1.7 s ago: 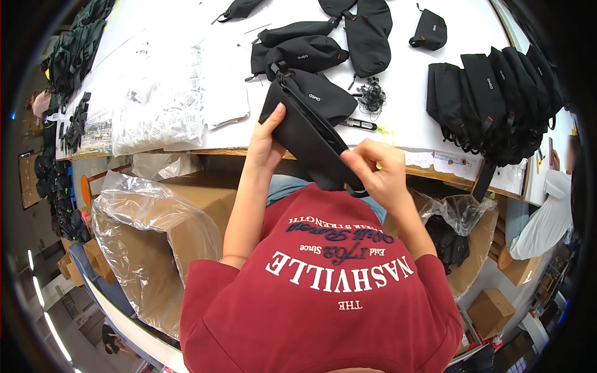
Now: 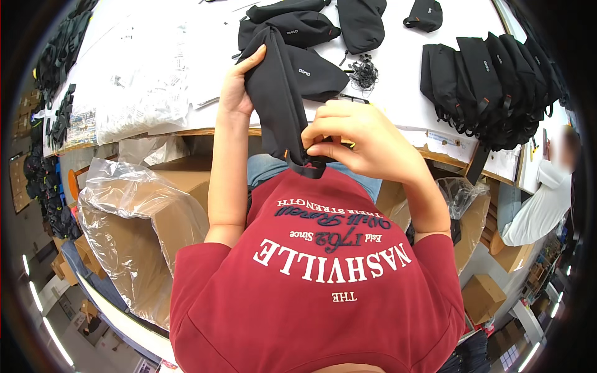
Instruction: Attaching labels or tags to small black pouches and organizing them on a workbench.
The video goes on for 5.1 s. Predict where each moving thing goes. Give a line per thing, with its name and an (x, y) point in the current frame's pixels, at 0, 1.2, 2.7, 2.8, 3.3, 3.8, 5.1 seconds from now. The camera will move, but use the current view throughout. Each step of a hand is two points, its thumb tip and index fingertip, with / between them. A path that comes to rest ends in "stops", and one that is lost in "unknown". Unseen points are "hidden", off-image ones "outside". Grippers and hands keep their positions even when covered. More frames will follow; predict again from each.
black OSMO zip pouch: (277, 98) (316, 99) (261, 104) (258, 107) (256, 112) (250, 121) (250, 123)
left hand: (258, 50)/(273, 44) (270, 83)/(268, 75) (208, 89)/(225, 85) (205, 92)/(224, 87) (193, 115)/(212, 96) (175, 140)/(202, 105) (178, 141)/(203, 107)
right hand: (319, 148)/(316, 142) (378, 78)/(370, 67) (308, 151)/(285, 119) (309, 154)/(285, 124) (314, 153)/(285, 144) (306, 161)/(285, 165) (301, 165)/(283, 162)

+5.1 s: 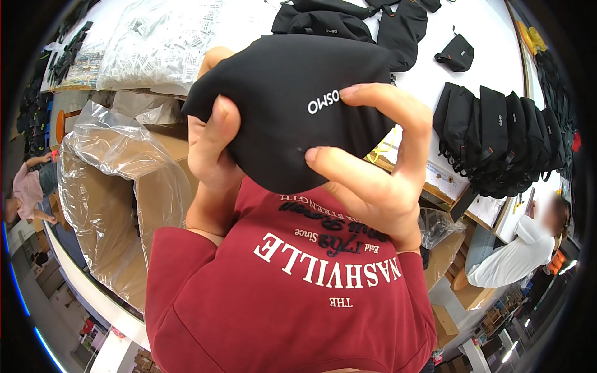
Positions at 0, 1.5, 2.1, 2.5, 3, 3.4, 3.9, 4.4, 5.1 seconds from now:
black OSMO zip pouch: (293, 107) (363, 122) (368, 121) (371, 122) (371, 119) (367, 115) (362, 121) (356, 125) (347, 120)
left hand: (212, 99)/(244, 73) (342, 109)/(344, 103) (335, 119)/(345, 107) (335, 120)/(349, 109) (333, 121)/(352, 108) (342, 136)/(361, 115) (337, 139)/(351, 120) (332, 141)/(343, 113) (320, 133)/(325, 87)
right hand: (323, 165)/(315, 158) (378, 123)/(396, 115) (382, 127)/(398, 110) (382, 131)/(403, 113) (379, 132)/(401, 116) (387, 110)/(397, 88) (384, 111)/(392, 94) (375, 111)/(381, 93) (360, 113)/(371, 96)

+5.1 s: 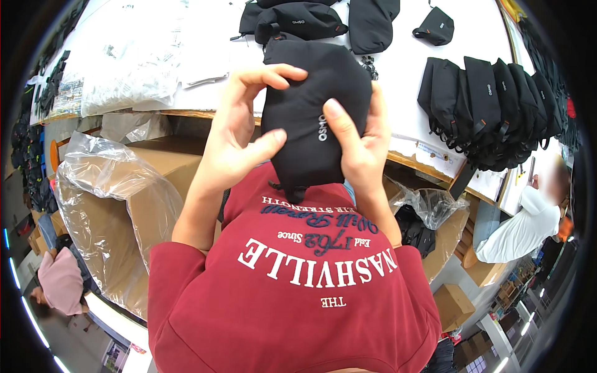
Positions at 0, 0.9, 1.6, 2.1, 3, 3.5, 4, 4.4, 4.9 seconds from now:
black OSMO zip pouch: (313, 112) (310, 104) (301, 129) (304, 126) (317, 141) (315, 151) (310, 148) (289, 109) (307, 106)
left hand: (287, 130)/(283, 83) (309, 121)/(291, 72) (180, 58)/(213, 33) (266, 94)/(241, 44) (292, 173)/(307, 149) (284, 169)/(297, 165) (258, 187)/(257, 139) (248, 99)/(240, 83) (251, 85)/(251, 67)
right hand: (327, 103)/(337, 82) (352, 99)/(340, 73) (324, 119)/(309, 98) (310, 112)/(300, 94) (334, 142)/(312, 108) (330, 144)/(308, 106) (323, 130)/(296, 101) (354, 96)/(318, 90) (358, 115)/(368, 85)

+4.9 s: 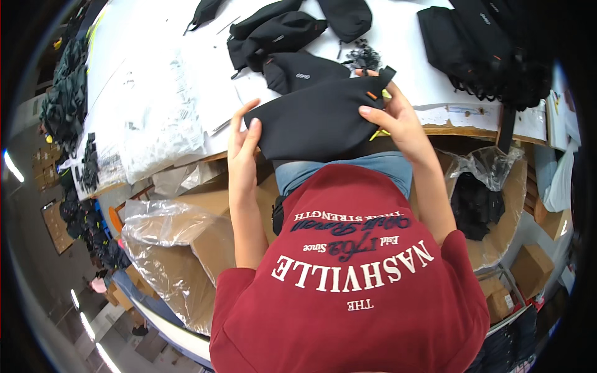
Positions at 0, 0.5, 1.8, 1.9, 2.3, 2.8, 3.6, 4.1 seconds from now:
black OSMO zip pouch: (315, 119) (401, 44) (361, 115) (353, 122) (347, 143) (310, 109) (337, 154) (338, 155)
left hand: (258, 121)/(252, 103) (319, 148)/(333, 148) (300, 85)/(289, 69) (291, 92)/(283, 89) (264, 113)/(266, 128) (261, 90)/(259, 106) (321, 139)/(314, 123) (322, 147)/(319, 139)
right hand: (364, 109)/(363, 73) (436, 72)/(448, 56) (429, 161)/(434, 164) (425, 167)/(431, 164) (430, 172)/(440, 176) (458, 94)/(451, 68) (345, 136)/(349, 129) (351, 139)/(351, 130)

